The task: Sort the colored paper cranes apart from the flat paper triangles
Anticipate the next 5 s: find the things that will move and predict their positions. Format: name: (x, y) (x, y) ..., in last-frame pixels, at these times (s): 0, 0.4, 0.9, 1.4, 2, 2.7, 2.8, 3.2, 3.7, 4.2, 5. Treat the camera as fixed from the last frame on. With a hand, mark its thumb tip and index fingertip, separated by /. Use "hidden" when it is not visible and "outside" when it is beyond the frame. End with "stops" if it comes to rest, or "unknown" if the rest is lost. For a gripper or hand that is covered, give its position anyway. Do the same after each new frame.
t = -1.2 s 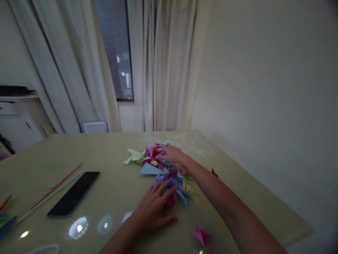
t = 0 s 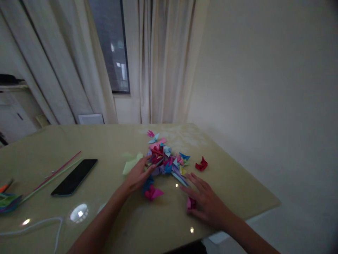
pile of colored origami: (164, 159) (163, 157) (157, 155) stops
light blue paper triangle: hidden hidden hidden hidden hidden hidden hidden hidden (164, 149) (169, 144) (153, 161)
purple paper triangle: hidden hidden hidden hidden hidden hidden hidden (169, 162) (169, 148) (177, 143) (159, 162)
light green paper triangle: hidden hidden hidden hidden hidden hidden hidden hidden hidden (163, 138) (147, 156)
yellow paper crane: (183, 171) hidden hidden hidden hidden (179, 157) hidden hidden hidden hidden hidden
pink paper crane: (191, 205) (184, 197) (175, 188) stops
left hand: (154, 164)/(152, 155) (159, 190)/(160, 165) (159, 172)/(156, 154) (144, 159)/(144, 152) (165, 178)/(160, 156) (147, 161)/(145, 153) (147, 162)/(145, 153) (154, 170)/(153, 157) (153, 168)/(152, 156) (153, 169)/(155, 159) (156, 168)/(156, 166)
right hand: (189, 212)/(180, 188) (179, 170)/(182, 149) (159, 169)/(156, 154) (167, 150)/(170, 137) (166, 171)/(163, 155) (172, 161)/(175, 151) (169, 170)/(171, 160) (170, 169)/(171, 161) (169, 156)/(171, 152) (175, 152)/(177, 149) (159, 172)/(158, 162)

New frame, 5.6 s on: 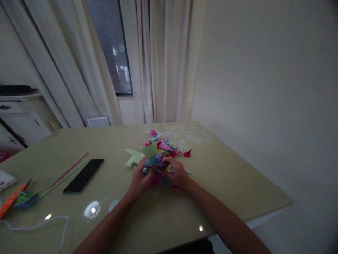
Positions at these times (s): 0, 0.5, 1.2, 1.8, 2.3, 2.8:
light blue paper triangle: (152, 162) (141, 160) (151, 162) (128, 150) (125, 159) (125, 159)
purple paper triangle: (160, 161) (171, 151) hidden hidden hidden hidden
light green paper triangle: (149, 150) (123, 146) (163, 148) (185, 138) hidden hidden
left hand: (156, 166)/(156, 167) (144, 161)/(144, 159) (151, 167)/(151, 162) (133, 154)/(128, 148) (161, 175)/(160, 159) (169, 194)/(168, 163)
right hand: (159, 169)/(161, 164) (167, 157)/(169, 154) (166, 152)/(165, 149) (186, 143)/(184, 142) (156, 134)/(157, 132) (140, 140)/(142, 142)

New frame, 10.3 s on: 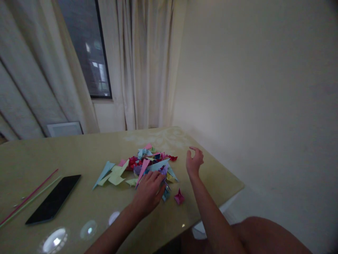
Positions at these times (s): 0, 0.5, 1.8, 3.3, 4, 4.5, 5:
pile of colored origami: (148, 167) (148, 167) (138, 163) (136, 166) stops
light blue paper triangle: (158, 167) (158, 167) (164, 147) (141, 164) (140, 166) (140, 163) hidden
purple paper triangle: hidden hidden hidden (155, 148) (155, 154) (149, 162) (142, 165)
left hand: (165, 187)/(168, 182) (168, 190)/(171, 182) (155, 177)/(156, 174) (142, 171)/(145, 171) (136, 168)/(144, 171) (140, 170)/(144, 171) (143, 171)/(144, 173)
right hand: (190, 152)/(190, 149) (162, 161)/(162, 160) (168, 156)/(169, 158) (159, 160)/(158, 157) (164, 159)/(164, 155) (150, 172)/(155, 170) (146, 175)/(147, 173)

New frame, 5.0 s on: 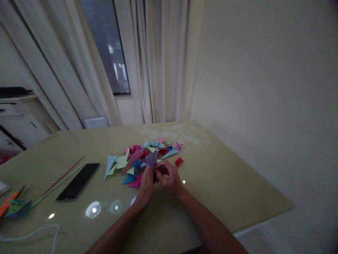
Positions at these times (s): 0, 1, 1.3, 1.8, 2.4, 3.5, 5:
light blue paper triangle: (170, 153) (170, 153) (170, 153) (170, 153) (168, 164) (187, 160) (171, 187)
purple paper triangle: (152, 160) (175, 169) (183, 193) (183, 190) (184, 196) (186, 197) (186, 197)
left hand: (152, 167)/(154, 168) (169, 177)/(167, 186) (171, 194)/(167, 197) (173, 190)/(168, 196) (177, 203)/(170, 195) (175, 201)/(174, 191) (168, 187)/(167, 194)
right hand: (155, 172)/(155, 170) (188, 146)/(183, 155) (172, 158)/(171, 158) (166, 164)/(166, 159) (168, 164)/(168, 162) (197, 152)/(194, 156) (174, 191)/(175, 187)

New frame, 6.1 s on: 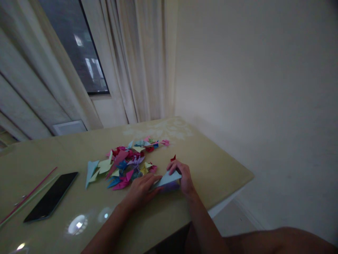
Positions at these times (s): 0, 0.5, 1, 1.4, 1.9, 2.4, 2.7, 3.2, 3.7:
light blue paper triangle: (168, 179) (167, 186) (164, 189) (164, 189) (184, 181) (180, 184) stops
red paper crane: (173, 159) (175, 156) (180, 155) (180, 155) (182, 155) (178, 160) (176, 162) stops
yellow paper crane: (144, 170) (144, 170) (144, 170) (144, 170) (144, 170) (149, 166) (151, 164) (166, 172) (166, 172)
left hand: (160, 186)/(161, 179) (162, 193)/(163, 182) (167, 154)/(173, 148) (154, 154)/(157, 150) (183, 189)/(186, 175) (144, 167)/(145, 167) (154, 172)/(158, 172) (157, 168)/(160, 163) (149, 165)/(151, 163)
right hand: (178, 161)/(169, 173) (170, 161)/(171, 154) (174, 156)/(175, 151) (175, 156)/(176, 155) (175, 152)/(177, 154) (172, 158)/(175, 161) (172, 159)/(173, 162) stops

